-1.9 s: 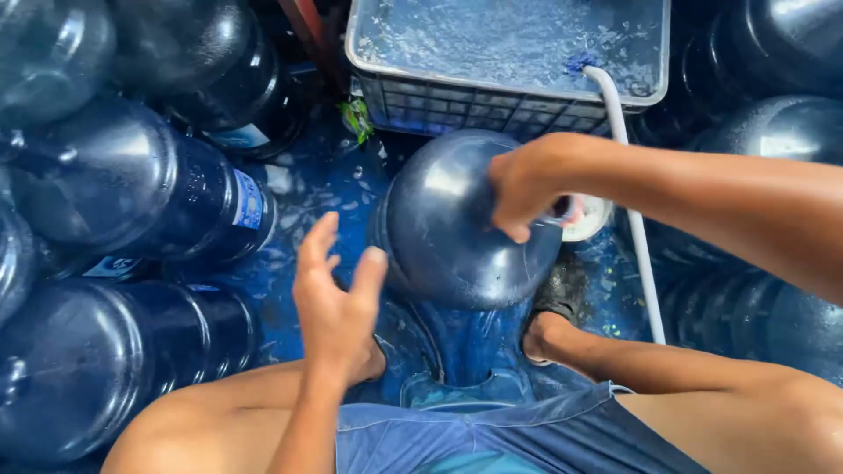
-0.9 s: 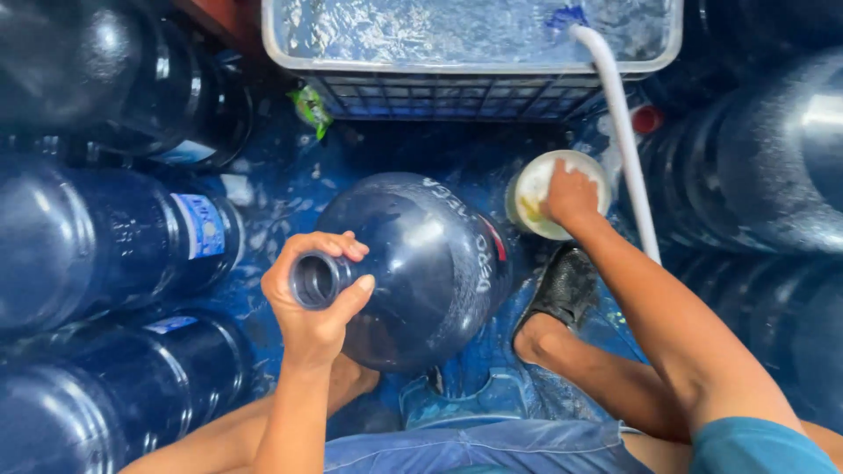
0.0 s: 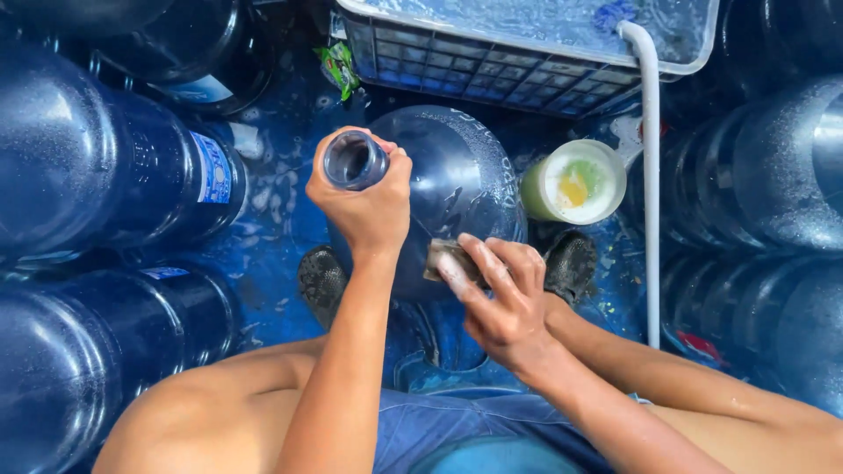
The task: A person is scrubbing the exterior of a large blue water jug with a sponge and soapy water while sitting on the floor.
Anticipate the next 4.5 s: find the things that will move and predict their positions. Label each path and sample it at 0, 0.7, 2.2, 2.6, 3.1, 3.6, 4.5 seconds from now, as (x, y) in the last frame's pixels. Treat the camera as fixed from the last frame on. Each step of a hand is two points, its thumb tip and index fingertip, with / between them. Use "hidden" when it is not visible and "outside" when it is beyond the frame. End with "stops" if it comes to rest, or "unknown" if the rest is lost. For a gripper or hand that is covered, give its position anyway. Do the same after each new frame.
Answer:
large blue water jug: (432, 200) (426, 250) (416, 189) (411, 192) (415, 191) (409, 181) (422, 187)
scrubbing sponge: (448, 259) (446, 271) (431, 258) (457, 248) (478, 240) (469, 204) (416, 267)
left hand: (398, 155)/(374, 139) (385, 190)/(373, 184) (385, 151)/(372, 141) (362, 145)/(345, 134) (351, 140)/(331, 131) (338, 138)/(316, 129) (372, 149)/(351, 134)
right hand: (456, 288)/(436, 262) (481, 295)/(441, 269) (451, 292)/(421, 259) (469, 264)/(453, 246) (483, 253)/(472, 239) (475, 229)/(470, 202) (453, 286)/(408, 274)

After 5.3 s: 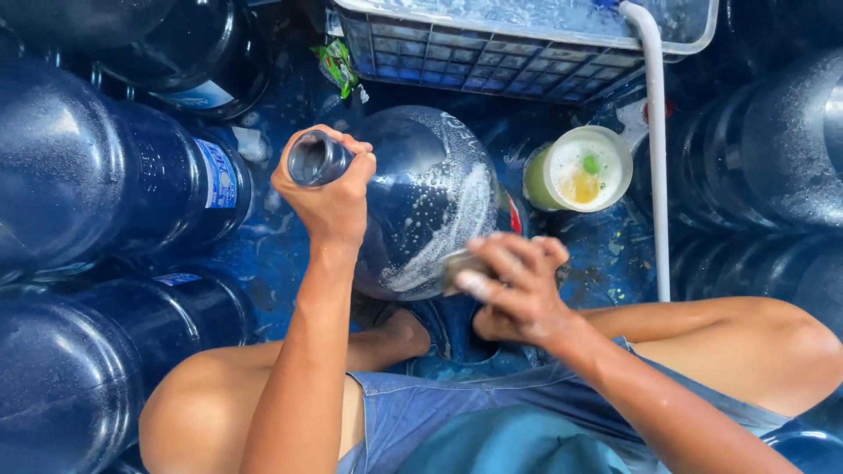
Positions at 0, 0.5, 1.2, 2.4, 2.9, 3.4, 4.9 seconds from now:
large blue water jug: (419, 201) (423, 215) (425, 217) (427, 225) (420, 219) (415, 210) (406, 211)
scrubbing sponge: (461, 270) (493, 175) (469, 168) (424, 163) (479, 163) (465, 257) (455, 263)
left hand: (365, 159)/(350, 148) (386, 173)/(370, 159) (400, 180)/(385, 157) (437, 184)/(405, 167) (407, 160)/(361, 145) (361, 136)/(319, 123) (348, 143)/(324, 125)
right hand: (486, 287)/(452, 276) (530, 195)/(489, 168) (505, 211)/(466, 165) (453, 174)/(402, 150) (512, 195)/(475, 155) (472, 276)/(453, 258) (471, 289)/(447, 270)

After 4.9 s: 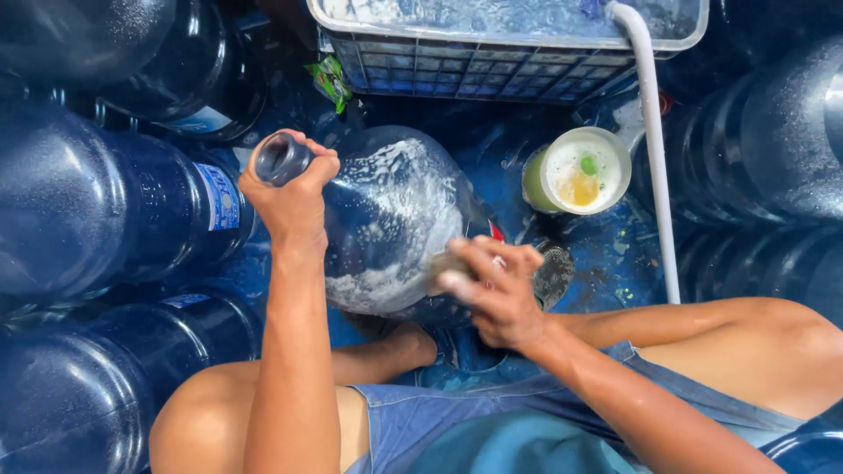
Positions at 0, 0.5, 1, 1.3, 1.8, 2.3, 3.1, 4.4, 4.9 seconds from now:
large blue water jug: (395, 221) (399, 227) (398, 217) (393, 215) (394, 217) (403, 215) (412, 222) (403, 235) (413, 235)
scrubbing sponge: (445, 270) (467, 194) (367, 259) (452, 194) (434, 272) (484, 217) (463, 168) (435, 194) (404, 170)
left hand: (333, 158)/(307, 143) (337, 169)/(313, 151) (334, 158)/(313, 140) (330, 157)/(306, 142) (320, 158)/(295, 145) (360, 184)/(328, 165) (378, 202)/(364, 170) (387, 220)/(374, 189) (405, 222)/(397, 193)
right hand: (463, 295)/(437, 278) (492, 217)/(463, 190) (403, 262)/(353, 257) (472, 222)/(448, 190) (449, 322)/(423, 278) (511, 242)/(482, 211) (491, 205)/(459, 163) (489, 237)/(437, 188) (443, 200)/(406, 160)

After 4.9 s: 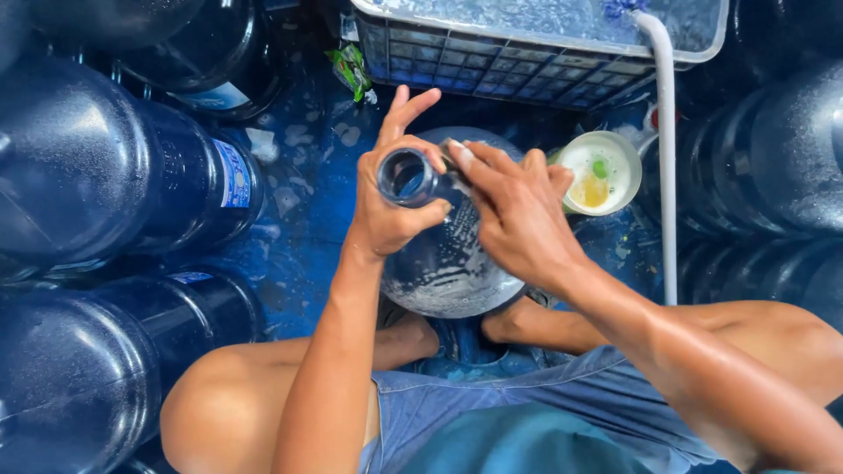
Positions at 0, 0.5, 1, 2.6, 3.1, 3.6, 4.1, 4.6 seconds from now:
large blue water jug: (450, 224) (424, 217) (430, 208) (445, 97) (449, 88) (454, 110) (435, 196) (419, 250)
scrubbing sponge: (450, 158) (516, 194) (439, 258) (601, 63) (601, 63) hidden hidden hidden
left hand: (443, 211)/(439, 181) (404, 158)/(375, 128) (366, 137)/(330, 120) (409, 79)/(386, 43) (418, 75)/(397, 38) (419, 81)/(397, 38) (396, 153)/(367, 126) (396, 219)/(365, 184)
right hand: (480, 193)/(446, 151) (524, 222)/(517, 188) (454, 309)/(432, 260) outside unknown

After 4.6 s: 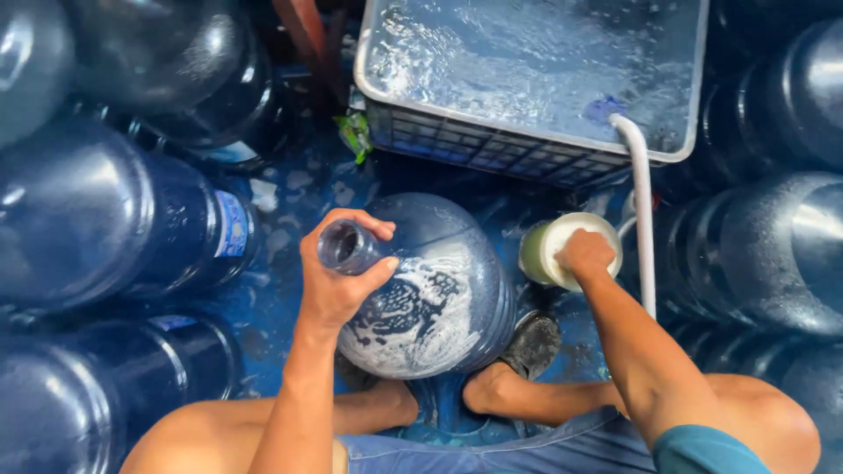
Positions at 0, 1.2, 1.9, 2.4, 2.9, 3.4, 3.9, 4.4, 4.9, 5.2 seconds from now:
large blue water jug: (421, 287) (424, 276) (404, 269) (407, 283) (412, 291) (423, 312) (422, 311) (420, 300) (412, 298) (408, 285)
scrubbing sponge: hidden (517, 239) (468, 289) (448, 254) (425, 297) (423, 237) (439, 213) (437, 258) (452, 272) (459, 280)
left hand: (401, 260)/(375, 231) (381, 219)/(342, 201) (347, 212)/(312, 204) (375, 220)/(347, 212) (397, 235)/(366, 227) (421, 257)/(398, 255) (427, 260)/(399, 254) (416, 248)/(387, 241) (394, 233)/(354, 219) (373, 222)/(336, 214)
right hand: (563, 253)/(577, 248) (518, 250)/(521, 216) (479, 314)/(465, 285) (482, 281)/(441, 248) (492, 352)/(425, 286) (457, 260)/(428, 222) (464, 250)/(420, 211) (470, 307)/(442, 250) (492, 303)/(460, 259) (481, 320)/(459, 283)

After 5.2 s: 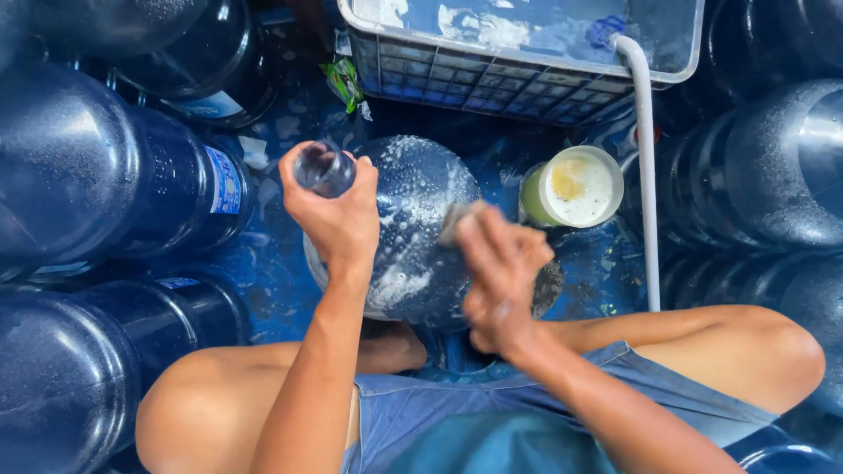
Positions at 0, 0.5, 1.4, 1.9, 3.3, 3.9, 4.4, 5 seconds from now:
large blue water jug: (402, 230) (402, 214) (399, 213) (398, 218) (403, 223) (402, 225) (401, 222) (408, 229)
scrubbing sponge: (456, 224) (393, 291) (414, 296) (423, 279) (420, 218) (483, 206) (447, 244) (435, 301)
left hand: (366, 161)/(326, 148) (339, 146)/(305, 139) (320, 145)/(288, 144) (334, 152)/(301, 147) (365, 165)/(338, 148) (352, 164)/(326, 150) (347, 157)/(314, 141) (339, 161)/(310, 147)
right hand: (478, 268)/(456, 227) (422, 304)/(384, 292) (428, 319)/(401, 306) (449, 297)/(418, 275) (470, 235)/(420, 213) (483, 239)/(481, 211) (458, 278)/(443, 250) (449, 316)/(426, 305)

